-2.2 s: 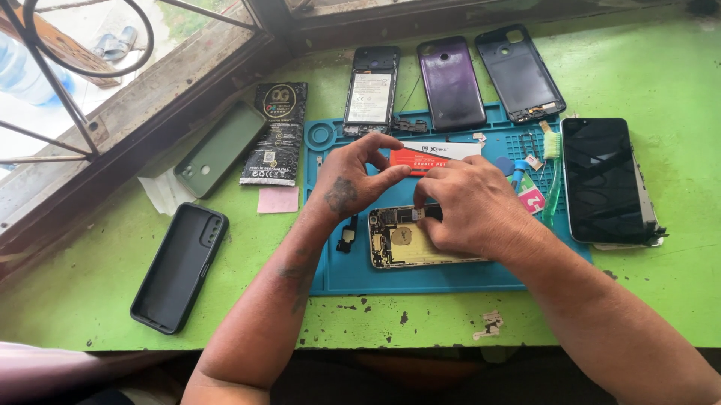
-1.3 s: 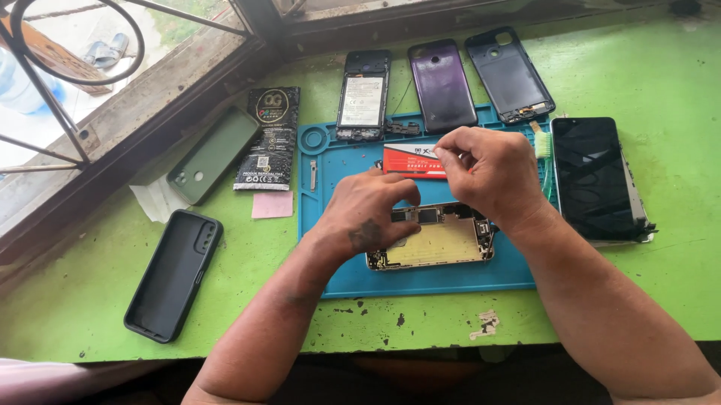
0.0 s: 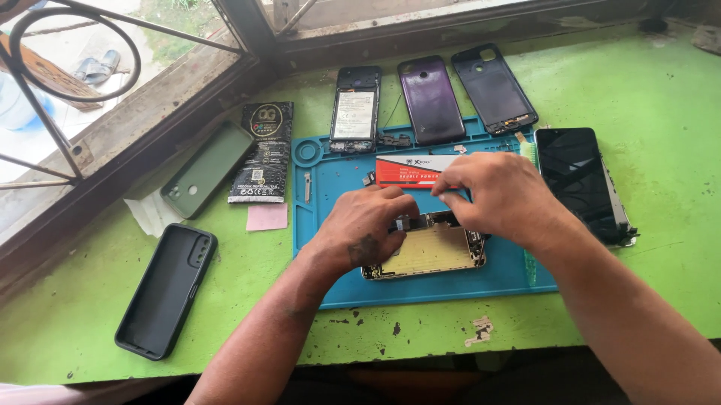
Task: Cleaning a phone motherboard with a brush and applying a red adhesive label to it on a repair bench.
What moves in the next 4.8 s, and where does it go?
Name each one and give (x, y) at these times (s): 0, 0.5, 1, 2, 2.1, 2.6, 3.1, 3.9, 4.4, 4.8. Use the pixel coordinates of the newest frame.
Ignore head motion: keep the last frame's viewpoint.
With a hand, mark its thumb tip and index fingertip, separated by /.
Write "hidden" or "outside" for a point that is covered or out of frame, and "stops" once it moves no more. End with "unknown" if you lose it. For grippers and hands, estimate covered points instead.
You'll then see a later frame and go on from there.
right hand: (448, 196)/(444, 192) (444, 224)/(442, 215) (443, 222)/(447, 221) (445, 226)/(450, 225) (446, 225)/(451, 226) (448, 226)/(449, 227) (443, 228)/(445, 227) (449, 225)/(449, 227) stops

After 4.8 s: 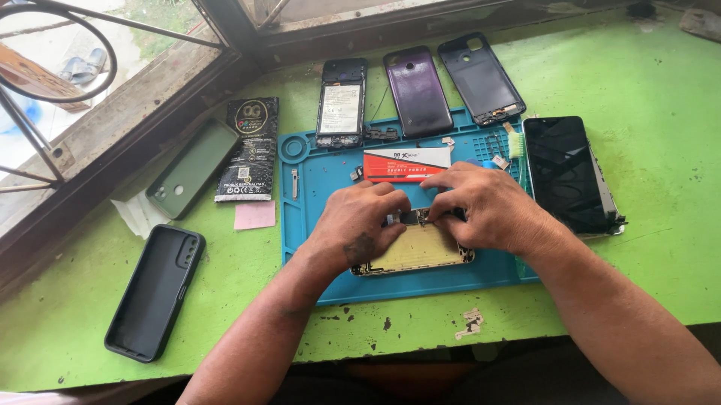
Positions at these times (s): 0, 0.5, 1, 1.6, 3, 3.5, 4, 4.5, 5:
left hand: (400, 227)/(403, 213) (405, 231)/(404, 217) (391, 225)/(392, 211) (397, 228)/(394, 215) (402, 229)/(398, 214) (407, 227)/(404, 215) (401, 221)/(404, 203) (381, 229)/(391, 196) (383, 223)/(391, 196)
right hand: (441, 218)/(435, 222) (436, 220)/(434, 219) (431, 214)/(435, 213) (434, 216)/(435, 216) (431, 211)/(432, 209) (430, 207)/(430, 205) (431, 210)/(425, 202) (432, 212)/(419, 196) (416, 225)/(417, 218)

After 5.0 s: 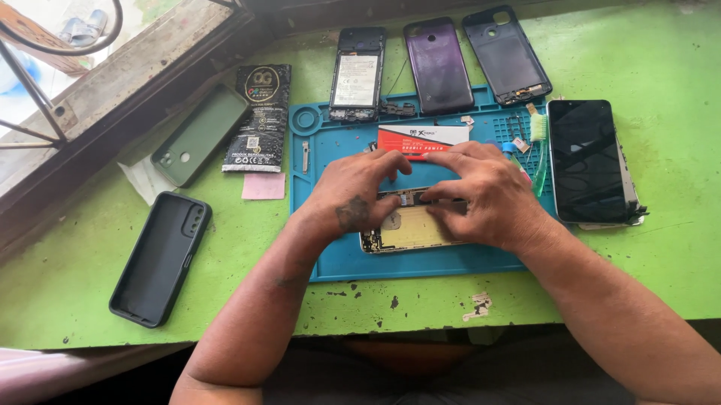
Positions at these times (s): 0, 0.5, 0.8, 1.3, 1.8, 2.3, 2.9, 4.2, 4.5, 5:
left hand: (395, 201)/(405, 173) (357, 143)/(375, 121) (367, 148)/(380, 121) (368, 138)/(379, 120) (364, 131)/(372, 108) (378, 141)/(383, 119) (384, 143)/(389, 121) (409, 202)/(419, 193) (409, 202)/(419, 198) (410, 203)/(420, 192)
right hand: (429, 205)/(431, 198) (431, 203)/(430, 195) (427, 201)/(426, 201) (422, 206)/(417, 200) (425, 203)/(420, 198) (427, 204)/(421, 198) (426, 204)/(421, 202) (478, 175)/(456, 191) (480, 182)/(451, 191) (475, 176)/(455, 184)

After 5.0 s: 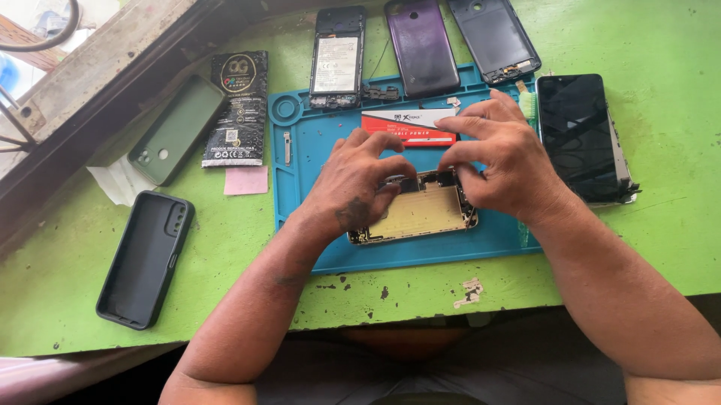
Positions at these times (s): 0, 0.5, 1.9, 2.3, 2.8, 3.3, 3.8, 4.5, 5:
right hand: (463, 159)/(442, 168) (436, 184)/(433, 179) (450, 169)/(444, 163) (438, 181)/(439, 171) (433, 183)/(439, 172) (432, 181)/(434, 170) stops

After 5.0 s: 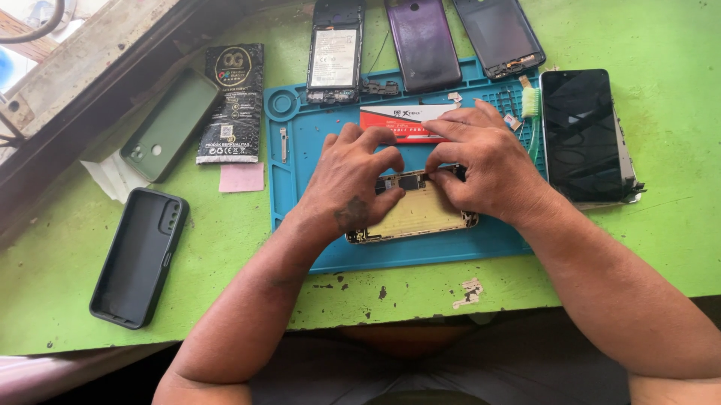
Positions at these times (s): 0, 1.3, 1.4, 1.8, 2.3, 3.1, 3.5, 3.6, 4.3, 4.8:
phone motherboard: (409, 181) (405, 183) (405, 183) (405, 183) (405, 183) (384, 187) (380, 187) stops
small black camera module: hidden (355, 132) (355, 133) (356, 134) (363, 137) (363, 150) (362, 146) (363, 148) (368, 150) (372, 149)
left hand: (399, 192)/(396, 173) (357, 141)/(353, 125) (357, 143)/(352, 127) (349, 140)/(348, 132) (355, 139)/(358, 129) (356, 149)/(359, 145) (356, 148)/(360, 144) (355, 148)/(360, 145) (360, 153)/(363, 142) (365, 153)/(369, 142)
right hand: (430, 174)/(432, 169) (452, 131)/(454, 129) (451, 131)/(454, 130) (449, 132)/(454, 133) (445, 138)/(448, 137) (388, 197)/(384, 198) (395, 192)/(386, 194) (398, 190)/(386, 191) (400, 190)/(399, 190) (404, 188)/(400, 185)

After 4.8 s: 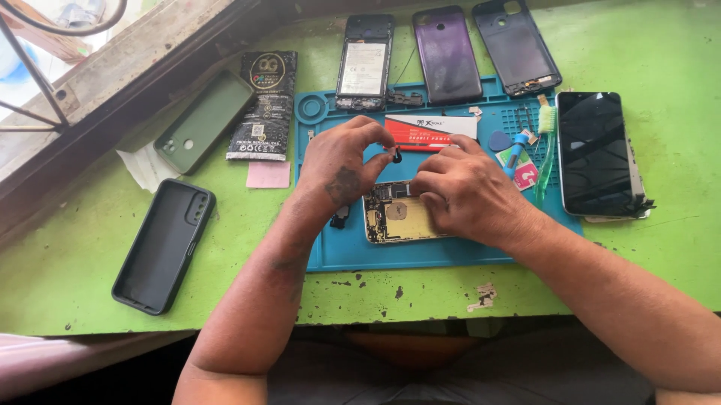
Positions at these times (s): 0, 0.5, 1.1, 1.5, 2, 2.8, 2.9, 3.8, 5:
open gold phone housing: (426, 213) (427, 213) (425, 214) (427, 213) (428, 213) (438, 203) (439, 201) (440, 196) (437, 195)
small black camera module: (395, 155) (398, 154) (396, 151) (400, 152) (398, 154) (395, 164) (390, 167) (388, 171) hidden
left hand: (389, 158)/(393, 148) (390, 159)/(394, 149) (390, 154)/(396, 143) (391, 154)/(397, 146) (390, 157)/(396, 147) (388, 166)/(391, 157) (383, 171)/(385, 162) (382, 174)/(386, 164) (374, 144)/(378, 146)
right hand: (423, 194)/(420, 191) (425, 194)/(422, 192) (408, 231)/(412, 197) (412, 243)/(407, 209) (419, 241)/(408, 209) (438, 228)/(418, 200) (439, 225)/(420, 199) (442, 219)/(419, 191) (420, 173)/(392, 172)

